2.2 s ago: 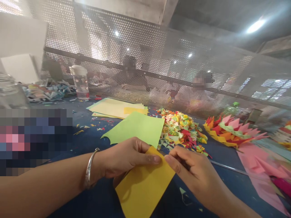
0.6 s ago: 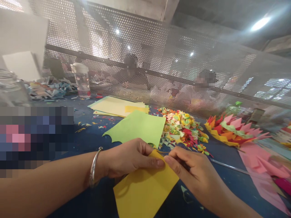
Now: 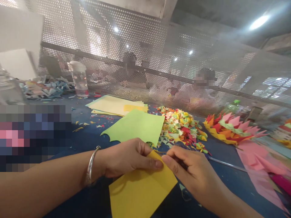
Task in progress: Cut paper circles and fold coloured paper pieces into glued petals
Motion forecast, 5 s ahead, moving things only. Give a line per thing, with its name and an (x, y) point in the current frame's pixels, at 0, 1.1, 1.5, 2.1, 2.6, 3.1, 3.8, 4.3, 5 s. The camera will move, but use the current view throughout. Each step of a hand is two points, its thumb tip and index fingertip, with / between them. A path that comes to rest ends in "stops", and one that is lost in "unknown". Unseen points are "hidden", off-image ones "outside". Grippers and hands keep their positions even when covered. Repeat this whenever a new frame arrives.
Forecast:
yellow paper sheet: (142, 189) (121, 156) (112, 142) stops
thin yellow paper strip: hidden (157, 162) (157, 162) (164, 166) (145, 134) (145, 132) (170, 152) hidden hidden
black thread snips: (160, 153) hidden hidden hidden (164, 155) (162, 160) (178, 176) stops
left hand: (166, 167)/(161, 177) (142, 143)/(136, 147) (147, 143)/(147, 143) (158, 163)/(158, 164) (155, 139)/(150, 137) (158, 139)/(152, 137) (168, 154)/(163, 157) (168, 152)/(162, 156) (161, 145)/(157, 148)
right hand: (164, 158)/(169, 171) (172, 147)/(178, 161) (174, 145)/(179, 157) (176, 144)/(178, 152) (166, 156)/(177, 166) (166, 162)/(173, 164) (168, 156)/(164, 147) (172, 156)/(169, 158) (169, 157)/(168, 153)

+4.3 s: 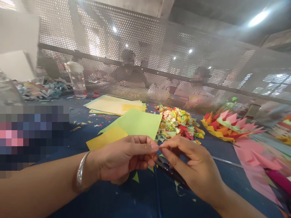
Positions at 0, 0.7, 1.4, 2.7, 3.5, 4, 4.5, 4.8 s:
left hand: (161, 149)/(156, 153) (155, 142)/(151, 145) (156, 144)/(154, 138) (162, 156)/(158, 156) (163, 156)/(157, 161) (163, 155)/(157, 159) (164, 157)/(158, 160) (163, 157)/(157, 164)
right hand: (165, 152)/(162, 154) (162, 153)/(161, 150) (157, 162)/(152, 157) (157, 150)/(159, 153) (157, 151)/(157, 153) (157, 152)/(157, 154) (159, 150)/(160, 154) (158, 152)/(160, 155)

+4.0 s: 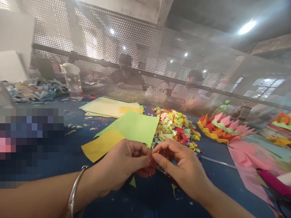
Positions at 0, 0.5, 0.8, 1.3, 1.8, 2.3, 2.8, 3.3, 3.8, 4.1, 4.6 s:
thin yellow paper strip: (152, 152) (153, 154) (153, 154) (153, 155) (152, 157) (155, 155) (153, 159) (154, 160) (152, 158) (144, 139) (142, 140)
thin blue glue brush: (154, 197) (154, 197) (154, 197) (154, 197) (154, 197) (154, 197) (154, 197) (154, 197) (154, 197) (154, 197) (163, 211)
left hand: (160, 158)/(154, 163) (161, 161)/(155, 164) (160, 161)/(155, 168) (158, 163)/(151, 170) (155, 167)/(151, 174) (155, 164)/(152, 171) (154, 167)/(151, 172) (153, 167)/(149, 174) (156, 161)/(151, 152) (149, 146)/(144, 140) (148, 145)/(143, 138)
right hand: (155, 155)/(154, 157) (156, 154)/(157, 158) (155, 156)/(157, 159) (152, 158)/(154, 158) (152, 158)/(154, 159) (153, 158)/(155, 160) (155, 156)/(157, 161) (156, 154)/(159, 160) (155, 154)/(158, 159) (154, 170)/(160, 176) (168, 195)/(161, 195)

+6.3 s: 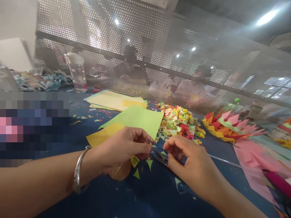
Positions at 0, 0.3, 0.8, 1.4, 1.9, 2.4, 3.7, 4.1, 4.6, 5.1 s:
thin yellow paper strip: (150, 144) (151, 152) (149, 157) (149, 158) (150, 156) (150, 157) (149, 157) (149, 158) (149, 156) (147, 151)
thin blue glue brush: (178, 157) (178, 160) (179, 162) (177, 162) (178, 160) (159, 155) (157, 155) (157, 155) (157, 155) (172, 163)
left hand: (154, 151)/(152, 146) (157, 140)/(151, 151) (161, 148)/(151, 156) (155, 151)/(156, 150) (155, 149)/(160, 150) (153, 153)/(156, 153) (153, 155)/(152, 149) (152, 158)/(152, 151) (153, 157)/(152, 150) (150, 160)/(152, 150)
right hand: (171, 156)/(166, 154) (172, 157)/(167, 156) (171, 159)/(165, 159) (168, 157)/(165, 158) (163, 154)/(164, 161) (163, 155)/(164, 163) (161, 157)/(163, 162) (161, 157)/(164, 165) (161, 158)/(164, 165) (160, 161)/(162, 166)

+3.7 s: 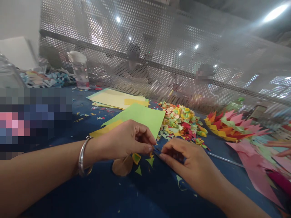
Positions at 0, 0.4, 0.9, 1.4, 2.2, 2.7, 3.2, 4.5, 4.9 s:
thin yellow paper strip: (151, 154) (151, 155) (151, 153) (149, 148) (147, 140) (151, 147) (147, 141) (153, 139) (153, 139)
thin blue glue brush: (159, 152) (159, 152) (159, 152) (174, 160) (158, 153) (157, 151) (158, 149) (211, 133) (211, 137)
left hand: (155, 152)/(154, 147) (155, 155)/(154, 148) (155, 154)/(155, 147) (152, 157)/(154, 147) (152, 152)/(156, 145) (154, 156)/(155, 138) (154, 149)/(154, 144) (154, 142)/(153, 137) (156, 142)/(154, 138)
right hand: (162, 154)/(165, 159) (163, 154)/(166, 162) (163, 155)/(166, 163) (162, 158)/(164, 163) (163, 153)/(166, 160) (163, 152)/(166, 159) (164, 151)/(167, 158) (208, 136)/(205, 135) unknown

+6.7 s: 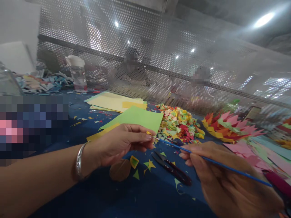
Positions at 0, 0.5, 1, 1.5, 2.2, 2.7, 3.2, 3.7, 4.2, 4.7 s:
thin yellow paper strip: (149, 133) (150, 132) (150, 133) (148, 132) (148, 135) (152, 143) (150, 159) stops
thin blue glue brush: (213, 162) (208, 164) (201, 171) (192, 171) (196, 172) (194, 149) (179, 147) (169, 150) (164, 171) (166, 179)
left hand: (153, 138)/(154, 138) (151, 135)/(151, 134) (151, 133)/(149, 138) (150, 132)/(147, 138) (149, 133)/(145, 128) (153, 145)/(150, 142) (142, 153)/(142, 155) (130, 165)/(140, 161) (140, 153)/(143, 153) (149, 159)/(166, 131)
right hand: (190, 159)/(188, 150) (190, 162)/(194, 152) (187, 164)/(185, 157) (185, 164)/(181, 160) (185, 163)/(182, 160) (184, 155)/(183, 149) (178, 148)/(183, 162) (167, 148)/(178, 162) (163, 151)/(171, 161) (156, 159)/(156, 163)

